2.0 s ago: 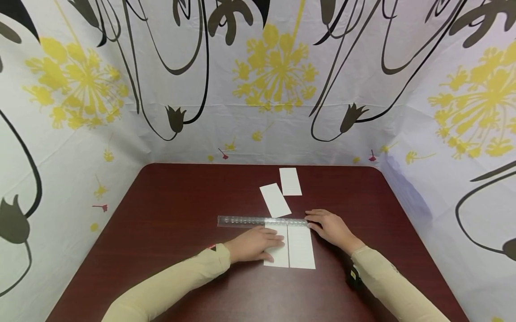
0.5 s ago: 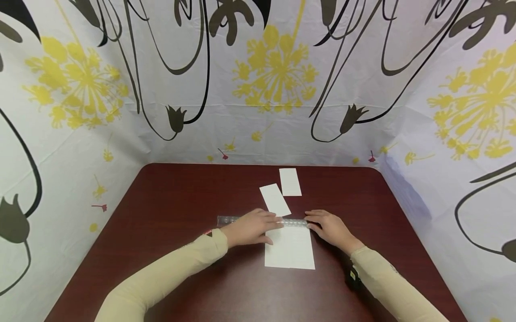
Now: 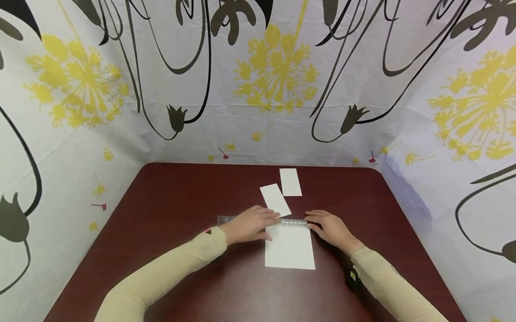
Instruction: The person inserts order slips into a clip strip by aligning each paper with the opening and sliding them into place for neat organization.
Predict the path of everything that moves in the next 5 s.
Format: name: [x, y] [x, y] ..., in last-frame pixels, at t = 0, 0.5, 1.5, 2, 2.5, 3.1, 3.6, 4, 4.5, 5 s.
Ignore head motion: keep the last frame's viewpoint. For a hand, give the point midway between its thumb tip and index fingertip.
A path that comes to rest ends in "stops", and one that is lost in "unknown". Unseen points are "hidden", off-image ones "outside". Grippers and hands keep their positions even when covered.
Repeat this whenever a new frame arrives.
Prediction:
left hand: [281, 230] [276, 214] [274, 199] [274, 194] [273, 196] [272, 198] [272, 196] stops

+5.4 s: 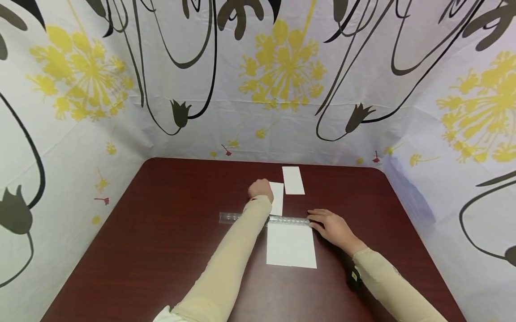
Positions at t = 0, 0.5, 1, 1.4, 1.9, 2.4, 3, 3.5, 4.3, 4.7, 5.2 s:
white paper order slip: [275, 199] [272, 197] [270, 195] [268, 187] [264, 185] [251, 186] [235, 189] [223, 194] [208, 204] [202, 217] [200, 230]
left hand: [270, 192] [266, 194] [263, 193] [260, 186] [254, 183] [247, 183] [231, 185] [218, 192] [203, 202] [197, 214] [196, 227]

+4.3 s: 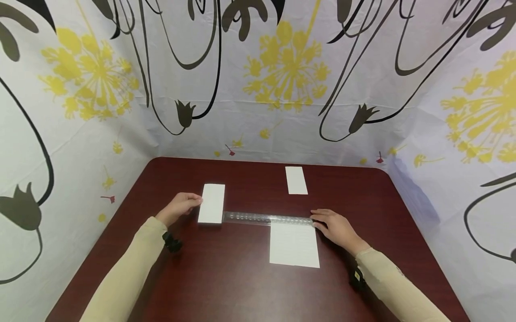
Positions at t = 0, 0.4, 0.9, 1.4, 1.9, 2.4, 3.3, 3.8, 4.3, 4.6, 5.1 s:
white paper order slip: [212, 203] [206, 216] [204, 229] [205, 234] [207, 236] [205, 234] [208, 232] [210, 231] [214, 232] [217, 232] [220, 234]
left hand: [207, 201] [201, 213] [200, 226] [201, 230] [202, 230] [200, 232] [201, 233] [204, 231] [208, 232] [210, 232] [213, 233]

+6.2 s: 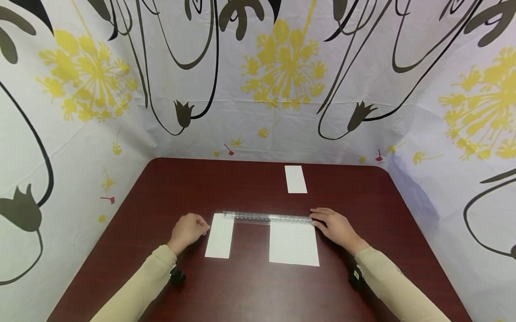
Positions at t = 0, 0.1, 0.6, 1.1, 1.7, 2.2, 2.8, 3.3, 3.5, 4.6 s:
left hand: [213, 228] [213, 226] [230, 238] [230, 245] [230, 245] [229, 245] [229, 245] [232, 245] [232, 245] [238, 245]

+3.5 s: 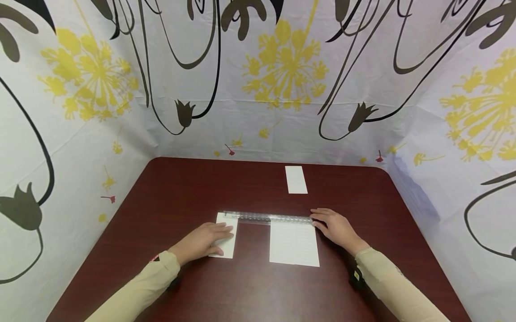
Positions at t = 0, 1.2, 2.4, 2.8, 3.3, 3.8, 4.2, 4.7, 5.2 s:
white paper order slip: [224, 235] [229, 235] [235, 236] [236, 235] [239, 235] [241, 235] [243, 236] [246, 236] [249, 236]
left hand: [233, 245] [238, 245] [244, 245] [245, 245] [248, 246] [250, 246] [252, 246] [255, 246] [258, 247]

